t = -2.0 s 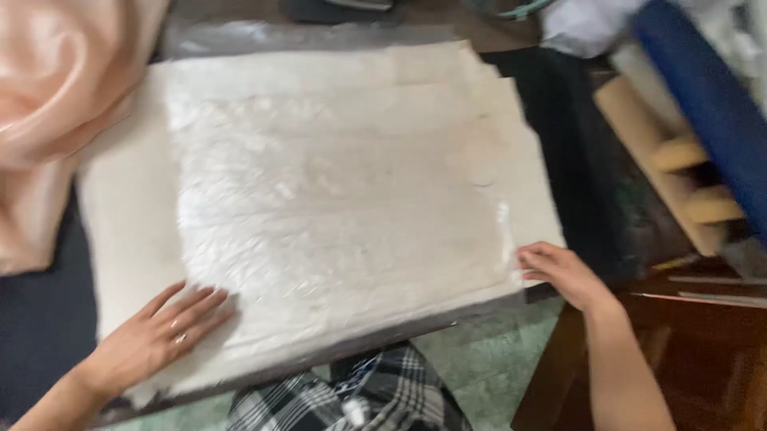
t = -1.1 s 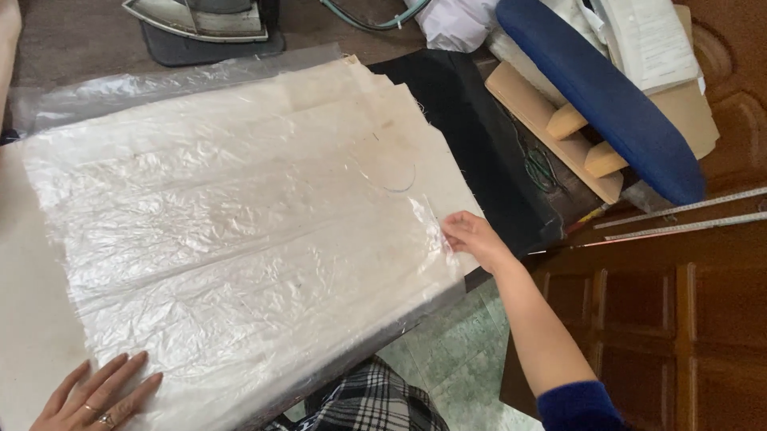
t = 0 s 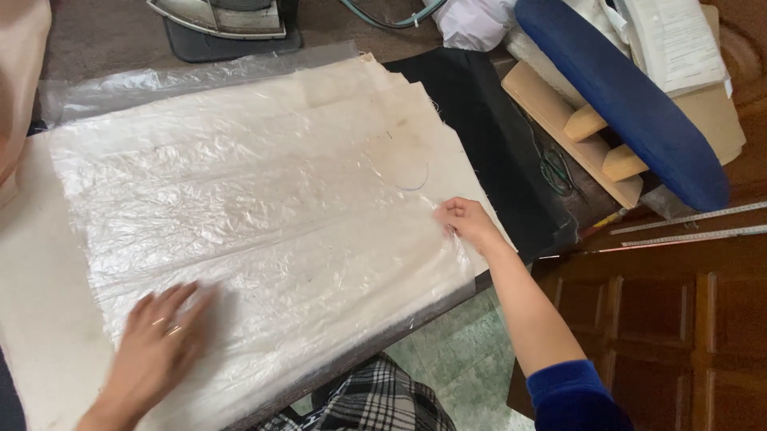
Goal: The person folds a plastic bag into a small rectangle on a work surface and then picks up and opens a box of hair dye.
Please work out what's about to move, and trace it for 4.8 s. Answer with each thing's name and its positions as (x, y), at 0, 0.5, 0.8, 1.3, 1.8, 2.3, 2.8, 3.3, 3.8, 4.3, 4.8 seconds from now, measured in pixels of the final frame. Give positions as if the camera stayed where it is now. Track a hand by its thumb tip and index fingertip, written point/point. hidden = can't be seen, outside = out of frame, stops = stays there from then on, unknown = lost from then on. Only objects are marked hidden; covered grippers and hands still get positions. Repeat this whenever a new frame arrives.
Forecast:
clear plastic bag: (261, 211) (267, 206) (270, 212) (260, 221) (260, 221) (260, 221) (260, 221) (263, 219) (273, 236) (259, 275) (235, 243)
left hand: (198, 337)/(207, 294) (227, 282)/(211, 248) (183, 279)/(161, 247) (307, 300)/(294, 259) (258, 272)/(243, 234) (90, 413)/(101, 359) (135, 410)/(162, 378) (147, 411)/(173, 374) (108, 364)/(144, 351) (55, 367)/(76, 371) (41, 282)/(58, 281)
right hand: (434, 214)/(439, 216) (435, 210)/(438, 214) (441, 203)/(444, 206) (304, 292)/(289, 258) (299, 255)/(288, 226) (464, 221)/(470, 204) (460, 244)/(459, 240) (458, 248)/(446, 236) (479, 262)/(470, 264) (452, 184)/(445, 185) (361, 142)/(365, 154)

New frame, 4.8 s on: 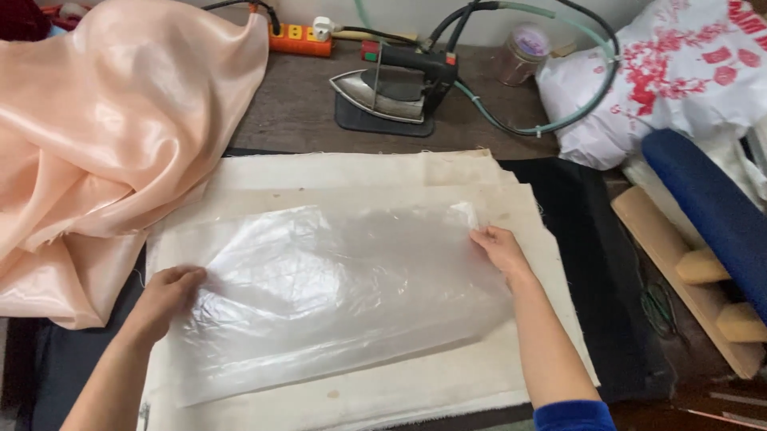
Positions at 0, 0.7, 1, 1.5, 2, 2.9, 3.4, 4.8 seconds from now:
clear plastic bag: (342, 287) (337, 291) (327, 291) (324, 288) (338, 295) (335, 280) stops
left hand: (201, 273)/(208, 275) (184, 326)/(184, 334) (179, 332)/(181, 338) (191, 346)/(191, 354) (186, 357)/(173, 355) (301, 271)/(280, 233) (361, 307)/(351, 267) (226, 267)/(206, 239)
right hand: (472, 231)/(472, 242) (521, 281)/(494, 287) (496, 320)/(484, 319) (456, 330)/(455, 329) (478, 326)/(476, 329) (412, 233)/(418, 209) (360, 294)/(363, 260) (452, 232)/(460, 210)

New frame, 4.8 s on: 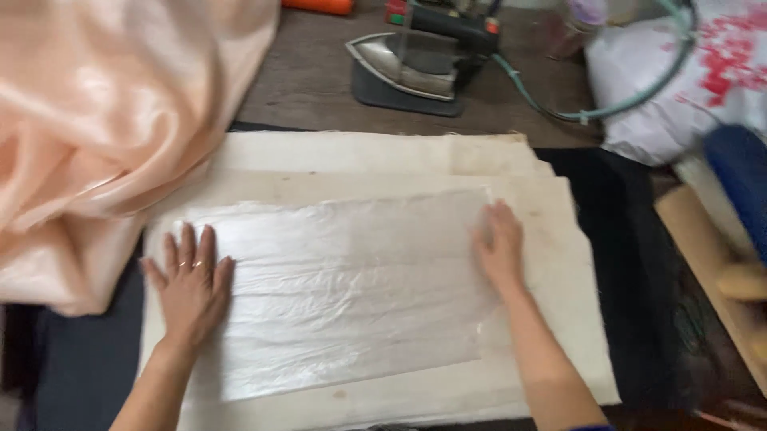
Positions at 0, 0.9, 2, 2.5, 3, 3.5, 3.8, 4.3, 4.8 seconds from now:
clear plastic bag: (350, 287) (348, 290) (349, 248) (365, 248) (368, 316) stops
left hand: (227, 262)/(207, 229) (195, 257)/(178, 261) (180, 231)/(191, 199) (162, 326)/(184, 315) (185, 399)/(219, 378) (306, 312)/(312, 279) (381, 279)/(373, 240) (369, 276)/(356, 235) (267, 319)/(245, 280)
right hand: (475, 231)/(486, 207) (475, 227)/(486, 229) (505, 203)/(506, 200) (563, 326)/(559, 314) (544, 382)/(519, 370) (434, 300)/(433, 270) (381, 263)/(385, 230) (457, 260)/(470, 234) (414, 294)/(423, 261)

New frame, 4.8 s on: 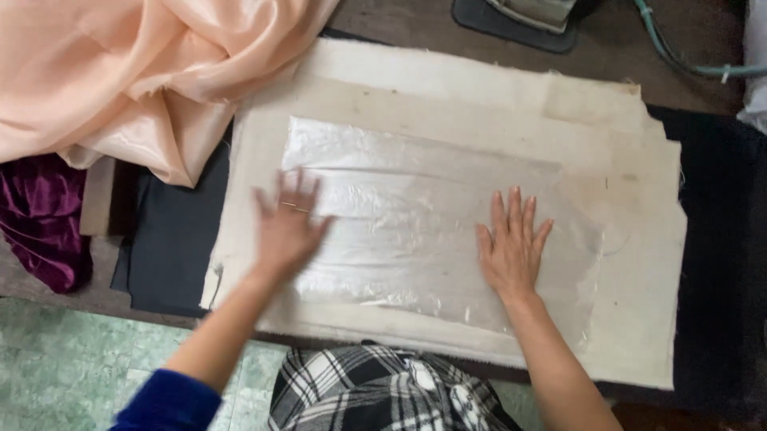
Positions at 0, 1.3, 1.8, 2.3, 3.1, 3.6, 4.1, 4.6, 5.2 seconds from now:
clear plastic bag: (434, 230) (434, 230) (434, 230) (434, 230) (434, 230) (423, 228) (441, 201) (451, 169) (446, 173)
left hand: (334, 219)/(320, 178) (395, 223)/(392, 175) (298, 198)/(300, 156) (254, 260)/(287, 238) (264, 248)/(298, 225) (284, 256)/(320, 249) (307, 165)/(322, 192) (327, 127)/(332, 130) (313, 137)/(306, 154)
right hand: (480, 227)/(496, 195) (520, 229)/(535, 200) (577, 232)/(589, 206) (555, 273)/(551, 258) (538, 279)/(549, 252) (541, 257)/(539, 243) (573, 228)/(550, 248) (717, 216)/(628, 199) (609, 194)/(620, 227)

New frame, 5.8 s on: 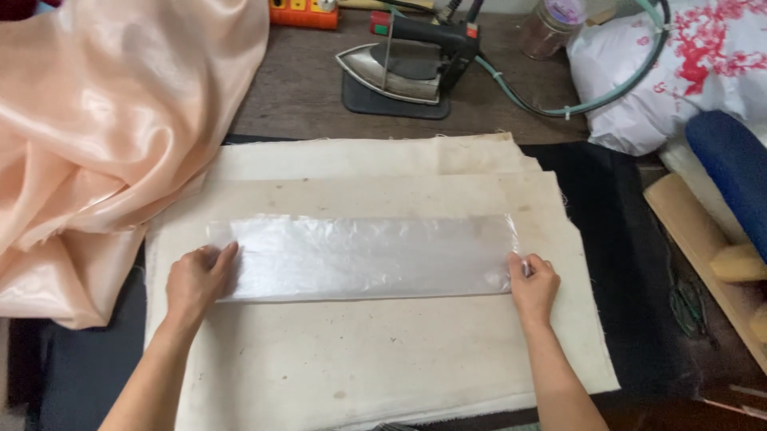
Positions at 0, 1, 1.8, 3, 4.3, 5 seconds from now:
clear plastic bag: (366, 257) (365, 259) (365, 259) (366, 260) (471, 164) (353, 280)
left hand: (233, 247)/(225, 269) (365, 284)/(369, 245) (289, 247)/(278, 211) (392, 234)/(376, 218) (383, 187)/(386, 182) (311, 329)/(306, 320)
right hand: (515, 258)/(520, 271) (349, 256)/(354, 223) (451, 247)/(466, 220) (427, 314)/(417, 308) (483, 282)/(476, 264) (408, 308)/(396, 300)

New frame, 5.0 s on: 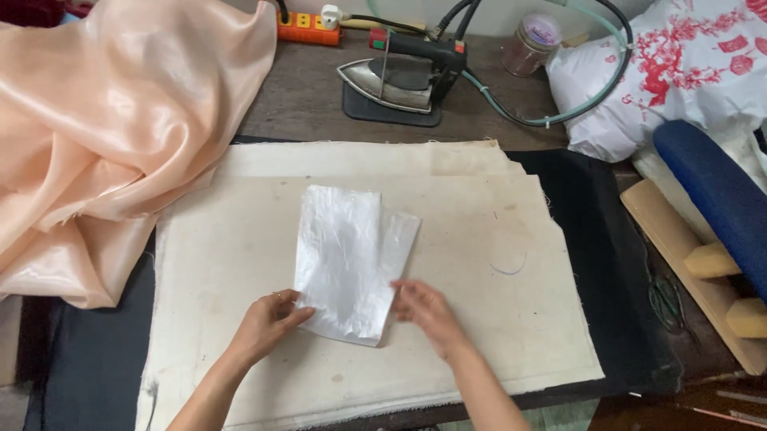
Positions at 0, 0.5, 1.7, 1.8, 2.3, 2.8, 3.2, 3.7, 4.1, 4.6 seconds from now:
clear plastic bag: (350, 266) (339, 264) (343, 291) (358, 295) (388, 287) (396, 302) (396, 302) (389, 298) (388, 291) (391, 271)
left hand: (311, 311)/(305, 305) (304, 320)/(284, 334) (308, 329)/(309, 306) (280, 264)/(276, 247) (269, 239)/(245, 236) (368, 358)/(396, 320) (350, 342)/(380, 315) (363, 337)/(374, 302) (309, 309)/(326, 302) (282, 253)/(278, 268)
right hand: (401, 292)/(390, 287) (387, 220)/(375, 224) (468, 272)/(468, 281) (510, 301)/(501, 315) (544, 312)/(538, 310) (419, 334)/(414, 301) (420, 351)/(412, 315) (414, 331)/(397, 305) (464, 321)/(440, 302) (491, 279)/(492, 279)

